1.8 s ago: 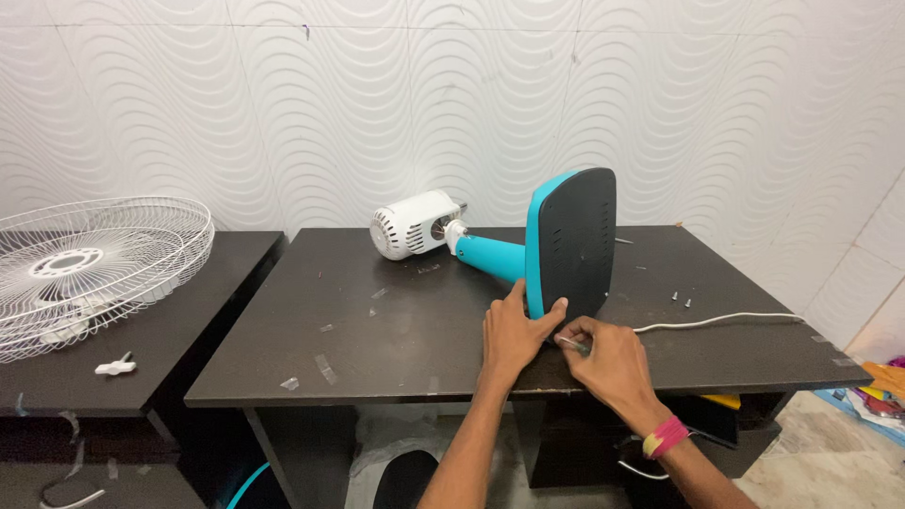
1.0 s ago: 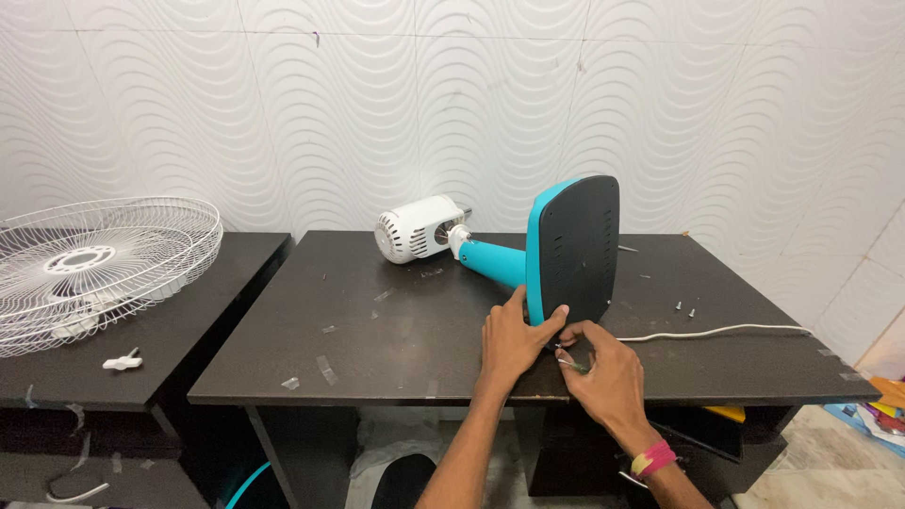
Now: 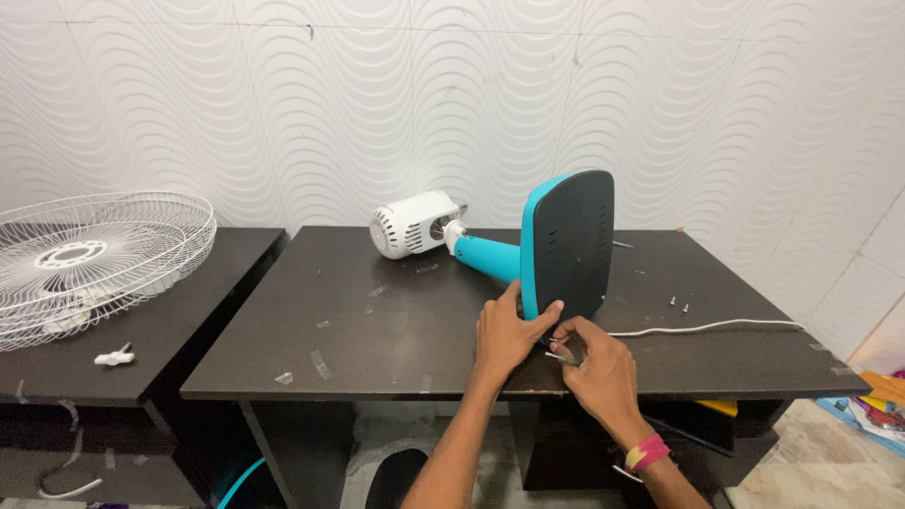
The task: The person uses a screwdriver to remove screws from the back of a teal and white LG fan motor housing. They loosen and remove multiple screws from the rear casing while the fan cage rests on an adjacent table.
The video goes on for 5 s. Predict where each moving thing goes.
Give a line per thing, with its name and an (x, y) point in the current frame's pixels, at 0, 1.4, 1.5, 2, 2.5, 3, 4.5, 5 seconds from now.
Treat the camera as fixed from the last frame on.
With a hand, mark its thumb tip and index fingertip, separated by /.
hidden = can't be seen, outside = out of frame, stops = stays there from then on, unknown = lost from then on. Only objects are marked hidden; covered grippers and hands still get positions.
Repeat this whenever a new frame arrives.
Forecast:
small green-handled screwdriver: (566, 361) (712, 308) (710, 309) (675, 310) (636, 311) (634, 310) (623, 301) (634, 307)
small silver screw: (552, 339) (685, 309) (685, 309) (685, 309) hidden hidden hidden hidden
left hand: (561, 307)/(533, 303) (560, 307)/(530, 293) (559, 308)/(526, 291) (562, 313)/(517, 291) (560, 320)/(535, 302) (567, 322)/(533, 296) (560, 328)/(541, 288) (558, 330)/(540, 293)
right hand: (551, 345)/(560, 338) (691, 309)/(705, 310) (690, 314)/(701, 314) (712, 297)/(699, 289) (630, 311)/(626, 303) (630, 310)/(627, 306) (636, 316)/(627, 295) (634, 311)/(620, 300)

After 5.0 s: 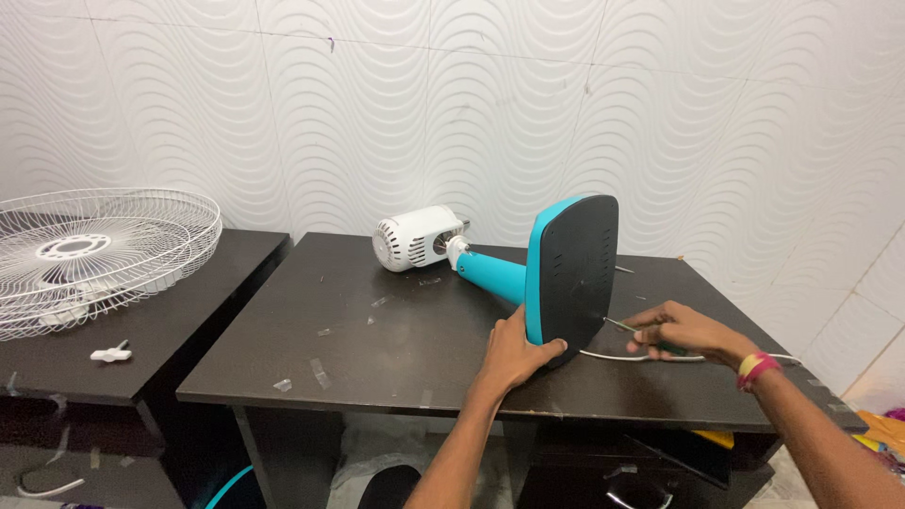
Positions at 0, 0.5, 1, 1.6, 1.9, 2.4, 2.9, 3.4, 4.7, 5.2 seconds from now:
small green-handled screwdriver: (633, 331) (636, 332) (634, 333) (633, 332) (622, 325) (628, 331) (634, 330) (622, 325) (622, 322) (619, 317)
right hand: (634, 334)/(620, 323) (644, 334)/(624, 322) (640, 335)/(622, 321) (635, 338)/(620, 327) (644, 341)/(618, 317) (632, 333)/(616, 340) (634, 339)/(616, 325) (644, 335)/(602, 301) (626, 328)/(625, 323) (626, 324)/(618, 310)

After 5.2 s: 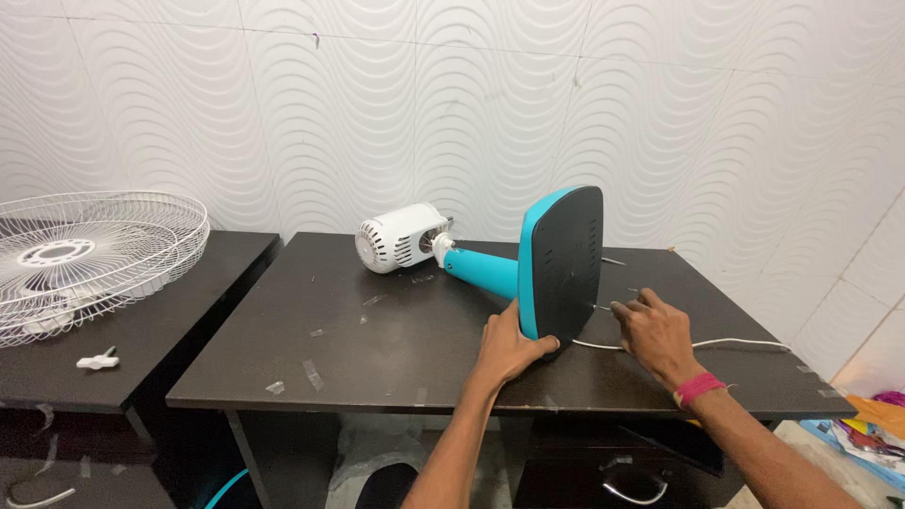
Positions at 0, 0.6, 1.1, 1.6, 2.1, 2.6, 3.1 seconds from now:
right hand: (621, 318)/(613, 304) (618, 320)/(614, 326) (611, 318)/(613, 314) (599, 307)/(608, 313) (597, 307)/(602, 319) (602, 306)/(605, 311) (600, 318)/(601, 313)

